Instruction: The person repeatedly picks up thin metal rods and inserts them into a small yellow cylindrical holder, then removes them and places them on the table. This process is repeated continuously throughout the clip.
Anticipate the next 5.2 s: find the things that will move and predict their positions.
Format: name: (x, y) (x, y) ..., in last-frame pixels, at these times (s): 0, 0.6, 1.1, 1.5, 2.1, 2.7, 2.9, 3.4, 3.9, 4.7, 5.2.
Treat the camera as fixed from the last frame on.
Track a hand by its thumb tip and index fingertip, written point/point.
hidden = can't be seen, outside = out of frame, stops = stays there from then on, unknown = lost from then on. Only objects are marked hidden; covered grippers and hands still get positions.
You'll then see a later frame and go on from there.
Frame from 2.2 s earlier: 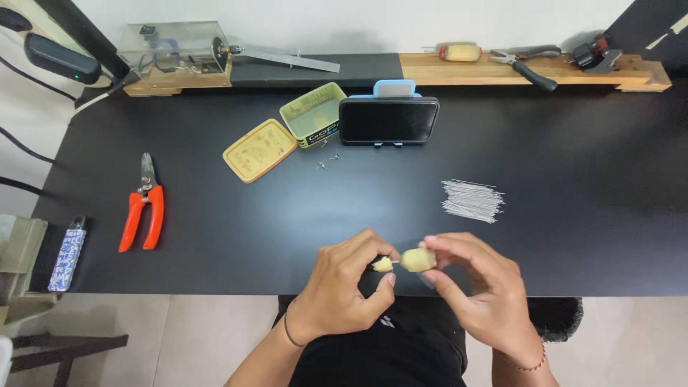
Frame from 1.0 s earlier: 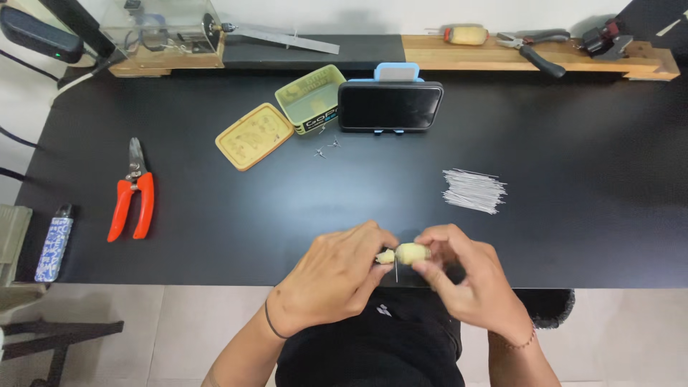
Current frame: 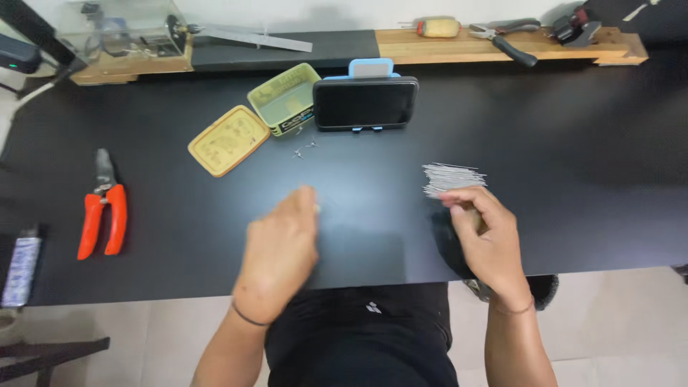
black coiling jig with yellow tip and metal pin: (358, 253) (345, 245) (379, 298) (376, 292) (367, 261) (373, 260) (375, 261) (378, 261) (382, 258) (361, 236) (318, 211)
yellow cylindrical winding holder: (473, 218) (487, 230) (468, 237) (450, 244) (423, 255) (403, 257) (405, 257) (405, 256) (409, 254) (428, 228) (441, 244)
thin metal rod: hidden (450, 207) (396, 296) (391, 296) (386, 262) (389, 280) (390, 286) (388, 256) hidden hidden hidden
left hand: (319, 224)/(319, 220) (353, 249)/(342, 237) (385, 306)/(387, 293) (382, 301)/(387, 287) (376, 269)/(379, 255) (381, 268)/(383, 257) (383, 271)/(383, 259) (382, 266)/(377, 254) (383, 260)/(388, 250) (365, 253)/(361, 234) (319, 222)/(310, 211)
right hand: (454, 210)/(441, 199) (463, 211)/(461, 218) (424, 270)/(406, 287) (420, 270)/(401, 283) (420, 270)/(428, 243) (416, 263)/(412, 244) (405, 266)/(405, 246) (407, 254)/(407, 254) (417, 231)/(435, 258) (427, 233)/(417, 219) (453, 212)/(454, 212)

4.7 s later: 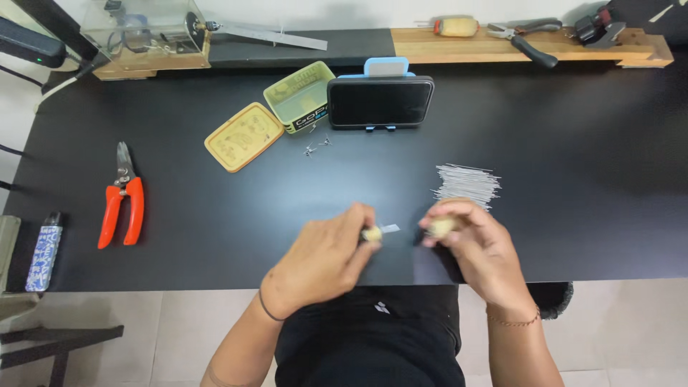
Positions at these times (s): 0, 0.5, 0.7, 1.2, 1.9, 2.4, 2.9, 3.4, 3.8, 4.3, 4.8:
black coiling jig with yellow tip and metal pin: (372, 234) (330, 208) (341, 225) (382, 284) (382, 275) (380, 256) (385, 257) (391, 259) (389, 254) (387, 249) (383, 245)
yellow cylindrical winding holder: (441, 228) (453, 245) (459, 253) (475, 274) (450, 260) (431, 249) (415, 254) (417, 256) (414, 251) (414, 245) (430, 235)
thin metal rod: hidden hidden (452, 208) (417, 266) (396, 279) (398, 259) (400, 264) (401, 269) (398, 261) (398, 255) (393, 239)
left hand: (376, 252)/(373, 232) (330, 218)/(322, 207) (348, 234)/(338, 224) (386, 291)/(389, 270) (392, 289)/(401, 271) (382, 266)/(392, 254) (391, 265)/(393, 254) (391, 263)/(408, 243) (389, 260)/(405, 241) (390, 252)/(396, 243) (383, 259)/(380, 239)
right hand: (440, 234)/(430, 219) (467, 214)/(468, 213) (466, 216)/(466, 214) (445, 255)/(429, 248) (425, 273)/(406, 279) (430, 266)/(444, 243) (430, 258)/(422, 253) (419, 267)/(424, 254) (417, 262)/(426, 246) (419, 257)/(427, 243) (421, 251)/(420, 232)

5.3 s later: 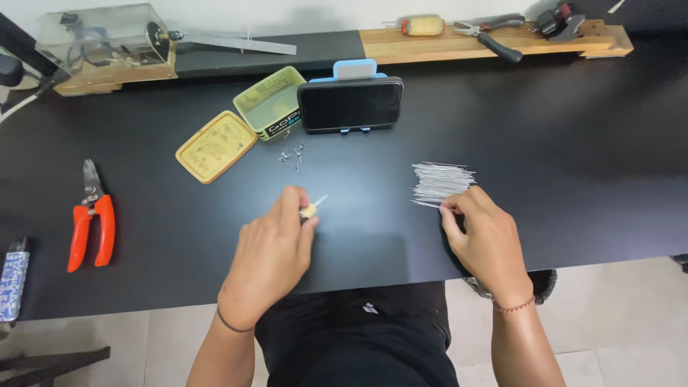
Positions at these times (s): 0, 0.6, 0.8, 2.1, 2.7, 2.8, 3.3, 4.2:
black coiling jig with yellow tip and metal pin: (308, 211) (325, 256) (363, 296) (356, 255) (376, 263) (371, 256) (362, 253) (358, 249)
yellow cylindrical winding holder: (436, 237) (473, 240) (464, 241) (395, 245) (400, 258) (396, 250) (388, 248) (400, 236)
thin metal rod: (432, 205) (423, 214) (391, 293) (369, 257) (378, 234) (380, 263) (371, 258) (367, 242)
left hand: (308, 221)/(299, 208) (335, 257)/(324, 235) (365, 301)/(372, 287) (366, 267)/(369, 250) (367, 264)/(385, 247) (366, 261)/(387, 239) (367, 259)/(379, 240) (362, 255)/(352, 244)
right hand: (443, 212)/(442, 208) (443, 218)/(441, 223) (418, 257)/(403, 262) (397, 264)/(402, 241) (405, 241)/(398, 265) (410, 243)/(392, 228) (390, 260)/(396, 250) (397, 250)/(396, 232)

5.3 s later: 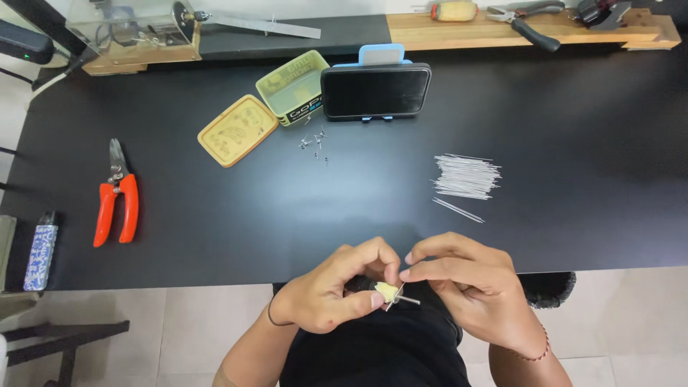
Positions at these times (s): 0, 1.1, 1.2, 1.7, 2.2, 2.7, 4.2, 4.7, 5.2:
black coiling jig with yellow tip and metal pin: (383, 291) (371, 250) (374, 250) (382, 250) (382, 251) (387, 247) (362, 255) (383, 284) (377, 262)
yellow cylindrical winding holder: hidden (431, 242) (427, 242) (412, 247) (409, 247) (413, 243) (480, 255) (466, 252) (450, 249)
thin metal rod: (396, 295) (391, 254) (392, 253) (397, 277) (391, 235) hidden hidden hidden hidden
thin metal rod: hidden hidden hidden hidden hidden hidden (431, 229) (399, 288) (391, 271)
left hand: (386, 295)/(390, 282) (377, 258)/(382, 248) (380, 259)/(386, 246) (387, 262)/(387, 247) (384, 256)/(380, 243) (388, 247)/(386, 242) (375, 260)/(370, 241) (388, 290)/(393, 279) (390, 273)/(403, 261)
right hand: (425, 265)/(407, 279) (430, 258)/(437, 236) (426, 257)/(437, 239) (415, 254)/(414, 232) (411, 240)/(412, 242) (424, 219)/(447, 251) (449, 235)/(443, 234) (423, 267)/(412, 279) (415, 274)/(407, 272)

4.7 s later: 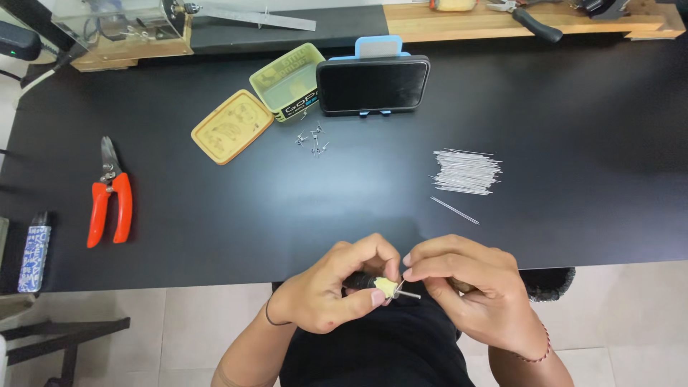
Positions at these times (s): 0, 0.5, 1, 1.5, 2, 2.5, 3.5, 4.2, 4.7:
black coiling jig with yellow tip and metal pin: (382, 286) (376, 263) (378, 251) (384, 250) (385, 246) (390, 250) (309, 184) (383, 286) (378, 266)
yellow cylindrical winding holder: (466, 251) (450, 248) (434, 245) (415, 247) (412, 241) (415, 244) hidden hidden hidden
thin metal rod: (398, 289) (390, 272) (398, 255) (396, 275) (395, 244) hidden hidden hidden hidden
thin metal rod: (455, 210) (455, 210) (455, 210) (455, 210) (455, 210) (455, 210) (455, 211) (397, 289) (391, 269)
left hand: (387, 292)/(392, 280) (388, 274)/(402, 262) (386, 259)/(392, 246) (389, 260)/(389, 245) (387, 252)/(383, 241) (383, 253)/(398, 238) (275, 210)/(293, 203) (387, 293)/(395, 281) (391, 280)/(402, 263)
right hand: (422, 267)/(410, 280) (414, 274)/(405, 273) (427, 264)/(445, 245) (418, 255)/(420, 234) (416, 243)/(418, 234) (428, 226)/(445, 258) (459, 222)/(461, 207) (423, 265)/(407, 280) (420, 266)/(405, 274)

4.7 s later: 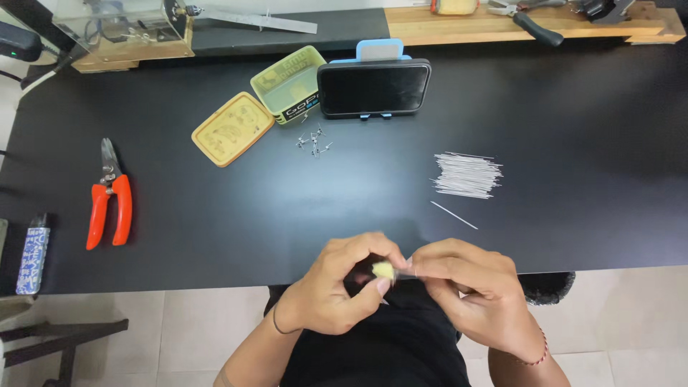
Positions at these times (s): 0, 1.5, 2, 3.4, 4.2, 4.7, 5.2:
black coiling jig with yellow tip and metal pin: (380, 271) (388, 250) (394, 252) (345, 220) (386, 288) (381, 265) (380, 252)
yellow cylindrical winding holder: hidden (415, 246) (419, 245) hidden hidden hidden (433, 248)
thin metal rod: (394, 276) (397, 233) hidden hidden hidden hidden hidden
thin metal rod: (455, 215) (455, 215) (455, 215) (452, 215) (409, 290) (393, 269) (397, 257)
left hand: (392, 284)/(403, 267) (390, 255)/(385, 247) (386, 247)/(412, 239) (352, 228)/(344, 212) (389, 293)/(391, 281) (391, 278)/(403, 262) (388, 263)/(391, 248)
right hand: (421, 271)/(407, 278) (414, 242)/(417, 244) (434, 225)/(412, 252) (458, 222)/(460, 220) (429, 266)/(412, 280) (425, 267)/(406, 272) (430, 264)/(443, 236)

